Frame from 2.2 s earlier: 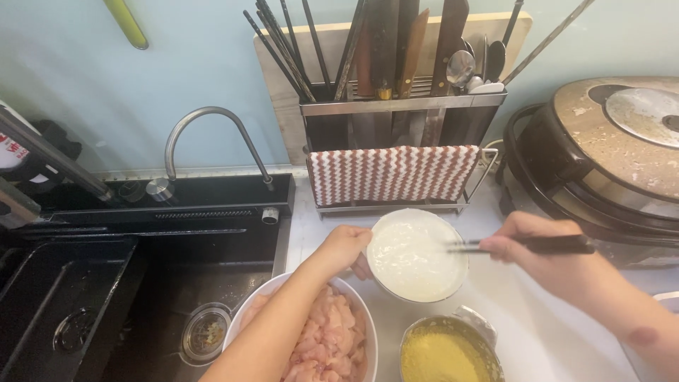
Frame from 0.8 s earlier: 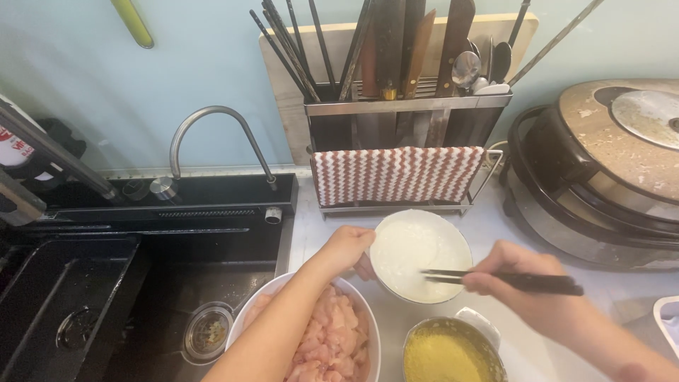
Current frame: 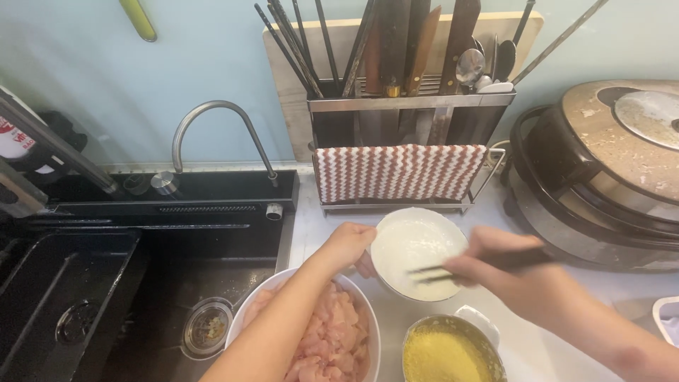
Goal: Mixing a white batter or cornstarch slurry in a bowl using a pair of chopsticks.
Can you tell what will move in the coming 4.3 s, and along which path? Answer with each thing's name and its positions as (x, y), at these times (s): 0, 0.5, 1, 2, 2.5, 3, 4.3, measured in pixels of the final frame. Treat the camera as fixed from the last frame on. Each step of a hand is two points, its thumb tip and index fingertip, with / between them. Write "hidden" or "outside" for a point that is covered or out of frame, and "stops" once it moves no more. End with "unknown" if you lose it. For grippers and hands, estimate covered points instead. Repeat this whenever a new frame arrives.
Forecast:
black chopstick: (480, 261) (543, 203) (442, 219) (490, 176) (456, 154) (536, 251) (397, 189)
black chopstick: (486, 270) (549, 209) (449, 227) (499, 181) (464, 157) (542, 259) (404, 193)
right hand: (451, 266)/(465, 272) (522, 196)/(535, 210) (418, 219)/(431, 232) (480, 159)/(487, 171) (442, 143)/(452, 153) (514, 248)/(530, 257) (372, 181)/(385, 189)

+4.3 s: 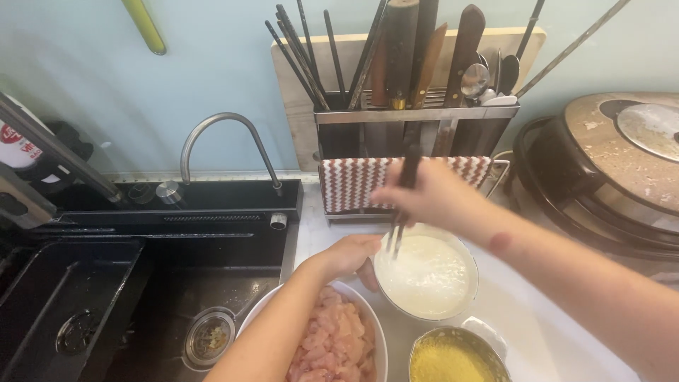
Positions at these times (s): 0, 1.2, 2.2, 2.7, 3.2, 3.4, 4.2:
black chopstick: (401, 198) (487, 239) (513, 256) (512, 269) (495, 273) (523, 253) (509, 234)
black chopstick: (407, 203) (493, 247) (518, 265) (517, 279) (500, 281) (528, 262) (513, 243)
right hand: (376, 190)/(389, 199) (463, 240)/(470, 247) (487, 266)/(494, 260) (513, 253)/(511, 269) (471, 276)/(476, 277) (499, 254)/(501, 254) (489, 233)/(487, 237)

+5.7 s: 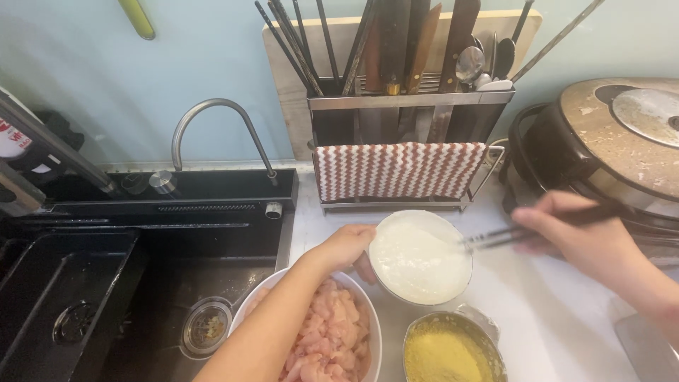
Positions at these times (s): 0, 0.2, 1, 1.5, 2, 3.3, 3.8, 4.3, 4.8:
white bowl of batter: (420, 258) (419, 257) (420, 259) (419, 266) (417, 271) (274, 251) (257, 243) (258, 239) (249, 237)
black chopstick: (539, 223) (501, 266) (532, 250) (542, 244) (522, 257) (344, 280) (342, 279) (342, 279) (353, 252)
black chopstick: (545, 230) (507, 277) (536, 259) (544, 257) (527, 266) (345, 285) (339, 284) (339, 284) (350, 256)
left hand: (373, 231)/(390, 237) (373, 231)/(390, 235) (373, 231)/(389, 233) (373, 249)/(392, 258) (373, 255)/(390, 255) (227, 262)/(242, 253) (205, 262)/(233, 245) (205, 260)/(234, 242) (200, 254)/(228, 240)
right hand: (518, 209)/(525, 227) (482, 256)/(492, 268) (514, 246)/(516, 249) (547, 234)/(537, 242) (496, 256)/(500, 259) (338, 295)/(344, 284) (343, 222)/(350, 215) (330, 232)/(334, 224) (321, 270)/(324, 249)

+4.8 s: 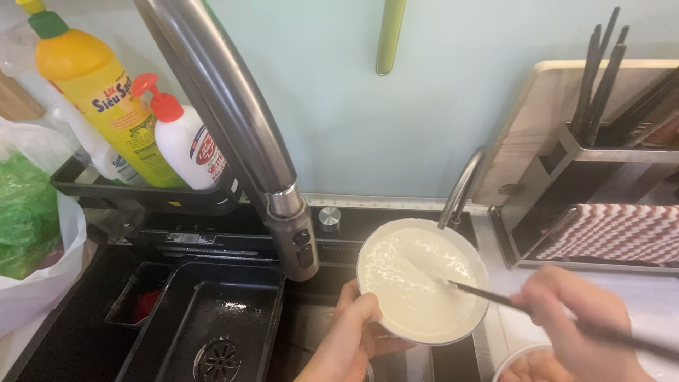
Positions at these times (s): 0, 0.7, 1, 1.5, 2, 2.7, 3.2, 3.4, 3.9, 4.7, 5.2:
white bowl of batter: (422, 281) (414, 283) (411, 279) (431, 273) (450, 262) (445, 272) (539, 293) (594, 317) outside outside outside
black chopstick: (560, 316) (535, 319) (538, 303) (538, 303) (538, 303) (538, 303) (656, 299) outside outside outside outside
black chopstick: (560, 322) (539, 329) (541, 313) (541, 313) (541, 313) (541, 313) (656, 306) outside outside (650, 308) (531, 315)
left hand: (381, 298)/(380, 278) (374, 304)/(368, 292) (371, 300)/(368, 283) (384, 293)/(387, 272) (398, 283)/(403, 268) (397, 292)/(393, 280) (467, 314)/(465, 289) (515, 326)/(514, 306) (578, 329)/(596, 318) (622, 340)/(608, 324) (574, 290)/(547, 340)
right hand: (509, 330)/(511, 306) (486, 312)/(489, 316) (479, 315)/(484, 289) (464, 253)/(467, 253) (453, 263)/(456, 256) (457, 260)/(459, 256) (611, 291)/(593, 277) (661, 313)/(669, 305) (658, 338)/(652, 333) (638, 324)/(647, 322) outside

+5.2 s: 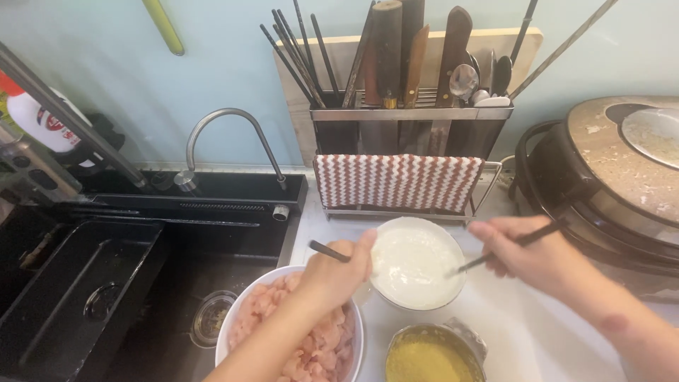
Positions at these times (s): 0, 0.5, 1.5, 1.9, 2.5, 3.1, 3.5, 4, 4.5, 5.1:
black chopstick: (507, 247) (503, 232) (487, 252) (500, 265) (530, 278) (526, 243) (523, 236) (494, 243) (491, 247) (477, 236)
black chopstick: (345, 259) (366, 242) (388, 244) (367, 243) (355, 263) (364, 259) (354, 247) (384, 242) stops
left hand: (369, 233)/(361, 279) (387, 218)/(376, 247) (410, 224)/(406, 257) (391, 223)/(389, 256) (381, 239)/(373, 271) (390, 238)/(377, 266) (383, 222)/(377, 252) (408, 223)/(401, 250) (413, 225)/(405, 256) (409, 224)/(402, 257)
right hand: (467, 230)/(485, 259) (475, 216)/(481, 238) (461, 235)/(460, 256) (470, 245)/(476, 274) (494, 255)/(504, 283) (502, 222)/(511, 249) (507, 214)/(504, 235) (478, 225)/(473, 242) (467, 229)/(463, 247) (447, 222)/(450, 244)

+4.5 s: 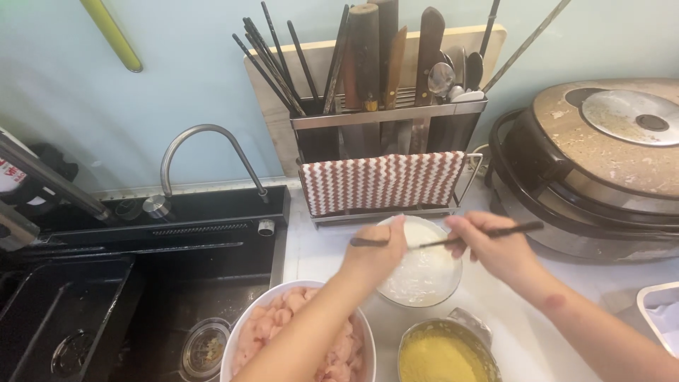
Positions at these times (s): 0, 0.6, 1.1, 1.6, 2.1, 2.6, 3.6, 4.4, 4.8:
black chopstick: (477, 236) (464, 226) (519, 237) (515, 231) (487, 187) (477, 270) (504, 252) (498, 289) (515, 224)
black chopstick: (380, 244) (376, 241) (346, 260) (341, 250) (364, 215) (379, 277) (353, 248) (373, 291) (355, 252)
left hand: (401, 220)/(395, 251) (398, 218)/(392, 251) (367, 232)/(356, 264) (369, 231)/(360, 266) (387, 196)/(374, 223) (405, 251)/(397, 283) (375, 224)/(371, 257) (399, 260)/(388, 296) (380, 229)/(366, 258)
right hand: (453, 220)/(451, 238) (434, 214)/(438, 236) (493, 214)/(505, 241) (488, 214)/(501, 239) (467, 171)/(470, 192) (439, 254)/(455, 280) (470, 233)/(480, 261) (463, 271)/(470, 296) (493, 213)/(503, 233)

